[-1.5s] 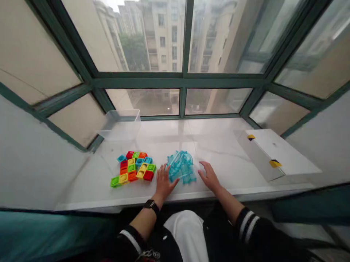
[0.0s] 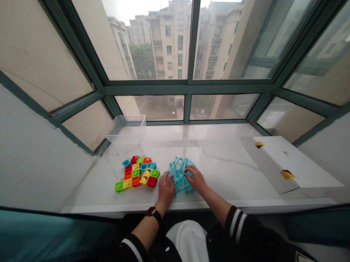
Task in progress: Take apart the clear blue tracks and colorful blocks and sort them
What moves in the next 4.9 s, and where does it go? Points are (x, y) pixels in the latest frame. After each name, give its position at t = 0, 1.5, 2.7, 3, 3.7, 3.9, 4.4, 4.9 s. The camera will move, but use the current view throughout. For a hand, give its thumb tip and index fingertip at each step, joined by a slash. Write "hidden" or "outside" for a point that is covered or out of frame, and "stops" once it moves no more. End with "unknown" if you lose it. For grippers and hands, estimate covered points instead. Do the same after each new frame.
clear blue wavy track: (183, 168) (198, 157) (224, 163) (230, 162) stops
left hand: (173, 180)/(174, 176) (177, 174)/(178, 172) (168, 178)/(163, 170) (164, 181)/(158, 172) (165, 184)/(158, 176) (164, 184)/(158, 176) (168, 187)/(167, 180) (170, 184)/(170, 180)
right hand: (185, 173)/(184, 173) (208, 168)/(204, 165) (229, 173)/(228, 168) (233, 171)/(234, 168) (233, 170)/(234, 168) (233, 171)/(234, 168) (229, 178)/(228, 175) (195, 181)/(192, 176)

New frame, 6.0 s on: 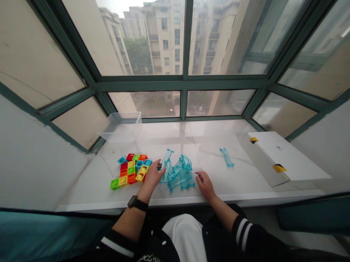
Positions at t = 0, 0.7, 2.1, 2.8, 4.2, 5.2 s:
clear blue straight track: (166, 159) (179, 168) (209, 156) (201, 157) stops
left hand: (165, 168)/(162, 160) (184, 176)/(181, 172) (168, 173)/(167, 169) (161, 179)/(160, 176) (163, 181)/(161, 178) (169, 189)/(169, 182)
right hand: (198, 176)/(195, 174) (185, 185)/(182, 176) (211, 166)/(212, 162) (202, 164)/(203, 160) (205, 166)/(205, 162) (204, 175)/(202, 177)

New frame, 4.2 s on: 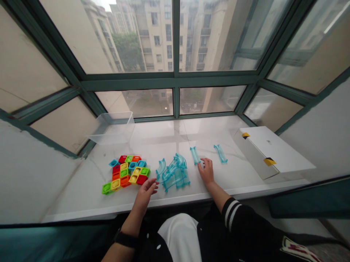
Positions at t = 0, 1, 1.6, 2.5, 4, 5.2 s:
clear blue wavy track: hidden (172, 181) (173, 181) (173, 182) (170, 169) (165, 170)
left hand: (157, 183)/(156, 179) (164, 189)/(164, 183) (169, 189)/(170, 181) (169, 191)/(170, 185) (172, 178)/(169, 168) (171, 176)/(167, 168)
right hand: (199, 163)/(200, 159) (198, 172)/(197, 175) (199, 173)/(197, 174) (195, 175)/(193, 170) (171, 188)/(167, 174) (174, 185)/(173, 173)

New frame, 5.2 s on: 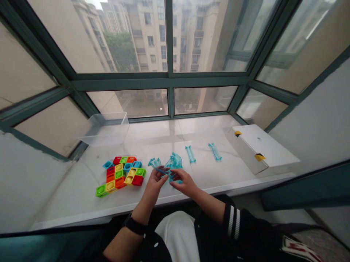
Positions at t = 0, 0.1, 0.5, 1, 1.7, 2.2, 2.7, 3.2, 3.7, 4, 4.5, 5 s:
clear blue wavy track: (161, 170) (162, 170) (202, 149) (217, 148) (215, 149) (203, 145) (167, 191) (164, 172) (193, 154) (216, 148) stops
left hand: (167, 175)/(163, 167) (168, 175)/(164, 168) (158, 188)/(157, 179) (156, 190)/(156, 178) (157, 190)/(156, 179) (156, 187)/(154, 180) (169, 180)/(178, 191) (162, 170)/(165, 168) (160, 183)/(158, 175) (158, 188)/(156, 178) stops
right hand: (170, 184)/(169, 172) (172, 183)/(172, 172) (206, 160)/(208, 156) (218, 153)/(222, 152) (216, 155)/(220, 152) (208, 155)/(209, 150) (180, 185)/(172, 176) (172, 186)/(171, 175) (198, 165)/(199, 160) (217, 155)/(222, 154) (215, 153)/(220, 151) (215, 154)/(220, 152)

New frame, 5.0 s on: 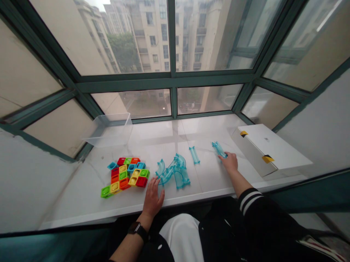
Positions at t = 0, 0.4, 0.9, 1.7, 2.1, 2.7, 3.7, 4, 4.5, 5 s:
clear blue straight track: hidden hidden (170, 170) (170, 170) (170, 170) (162, 174) (159, 179) (170, 173) (181, 172) (175, 167)
left hand: (162, 190)/(161, 179) (162, 189)/(161, 179) (162, 189)/(161, 179) (166, 179)/(161, 170) (170, 176)/(167, 170) (159, 180)/(157, 177) (151, 182)/(160, 182) (167, 182)/(169, 179) (177, 177)/(176, 175) (182, 181)/(177, 179)
right hand: (219, 155)/(224, 153) (221, 157)/(227, 153) (195, 177)/(192, 171) (187, 183)/(185, 178) (187, 183)/(185, 178) (187, 184)/(185, 178) (188, 183)/(186, 175) (184, 185)/(181, 173) (182, 183)/(179, 177) (183, 183)/(179, 176)

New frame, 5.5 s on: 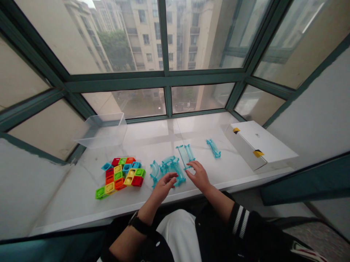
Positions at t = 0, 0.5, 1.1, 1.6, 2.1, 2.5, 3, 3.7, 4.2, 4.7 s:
clear blue straight track: (183, 157) (204, 149) stops
clear blue curved track: hidden (162, 176) (162, 176) (162, 176) (162, 176) (162, 177) (162, 178) (166, 169) (170, 169) (186, 163)
left hand: (177, 178)/(177, 175) (155, 180)/(156, 177) (152, 181)/(153, 178) (150, 182)/(150, 179) (157, 187)/(155, 179) (158, 186)/(158, 178) (157, 187)/(153, 182) (168, 177)/(167, 176) (172, 178)/(168, 177) (164, 179)/(163, 178)
right hand: (188, 170)/(186, 165) (205, 157)/(205, 154) (205, 158)/(204, 155) (207, 160)/(207, 157) (187, 178)/(183, 171) (179, 181)/(174, 175) (180, 182)/(175, 177) (171, 186)/(169, 173) (176, 181)/(172, 176) (192, 171)/(190, 168)

